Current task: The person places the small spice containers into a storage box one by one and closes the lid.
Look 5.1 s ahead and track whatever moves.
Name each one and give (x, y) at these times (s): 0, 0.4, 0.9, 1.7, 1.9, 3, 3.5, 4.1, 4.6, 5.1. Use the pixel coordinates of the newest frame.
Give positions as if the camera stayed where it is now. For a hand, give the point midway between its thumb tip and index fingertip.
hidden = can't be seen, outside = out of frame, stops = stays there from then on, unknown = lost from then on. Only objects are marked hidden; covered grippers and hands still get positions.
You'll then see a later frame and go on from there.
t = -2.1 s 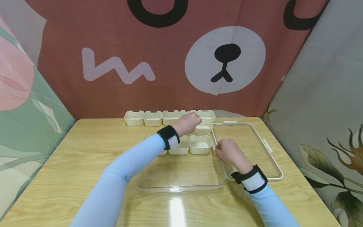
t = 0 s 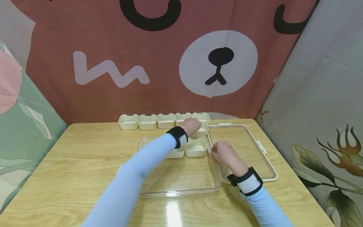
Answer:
small cream spice container: (200, 130) (200, 129) (200, 129) (196, 126) (192, 127) (171, 141) (164, 149) (158, 158) (154, 162) (150, 163)
left hand: (197, 128) (197, 128) (197, 127) (187, 128) (182, 131) (159, 149) (153, 158) (147, 167) (144, 171) (142, 171)

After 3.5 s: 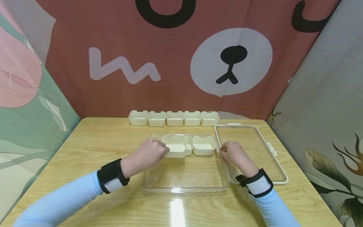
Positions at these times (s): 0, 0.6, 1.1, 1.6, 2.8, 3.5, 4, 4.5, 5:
small cream spice container: (174, 146) (168, 154) (164, 158) (160, 159) stops
left hand: (162, 154) (156, 162) (153, 166) (151, 166) (150, 166) (149, 166) (150, 165) (151, 166) (153, 166)

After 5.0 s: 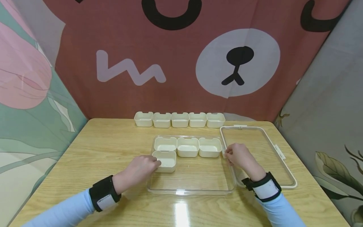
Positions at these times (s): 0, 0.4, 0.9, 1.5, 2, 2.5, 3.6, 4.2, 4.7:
left hand: (158, 167) (160, 160) (152, 140) (145, 130) (144, 122) (142, 120) (140, 120) stops

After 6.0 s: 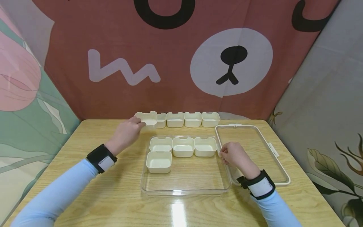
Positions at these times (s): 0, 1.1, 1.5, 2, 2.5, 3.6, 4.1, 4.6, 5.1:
small cream spice container: (146, 120) (159, 127) (166, 133) (175, 140) (181, 147) (187, 158) stops
left hand: (142, 126) (155, 135) (161, 140) (168, 148) (173, 154) (179, 163) (180, 163) stops

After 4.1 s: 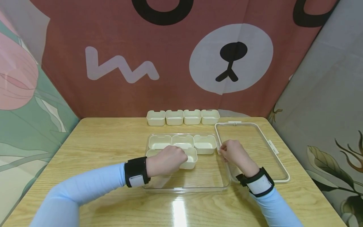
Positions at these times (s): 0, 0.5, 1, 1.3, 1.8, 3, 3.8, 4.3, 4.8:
left hand: (179, 161) (181, 163) (180, 164) (181, 163) (181, 164) (171, 129) (157, 119) (154, 119) (154, 120)

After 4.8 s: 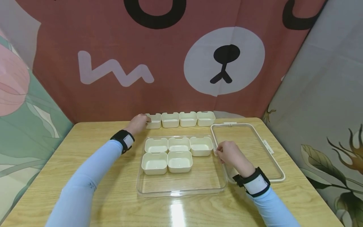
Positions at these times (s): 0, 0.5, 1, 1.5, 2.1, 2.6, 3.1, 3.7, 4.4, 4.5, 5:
small cream spice container: (153, 121) (153, 121) (153, 121) (152, 120) (151, 117) (156, 118) (165, 121) (174, 126) (190, 134) (192, 135) (201, 144)
left hand: (149, 123) (148, 124) (149, 124) (149, 122) (148, 119) (151, 121) (161, 124) (169, 129) (184, 137) (185, 139) (192, 147)

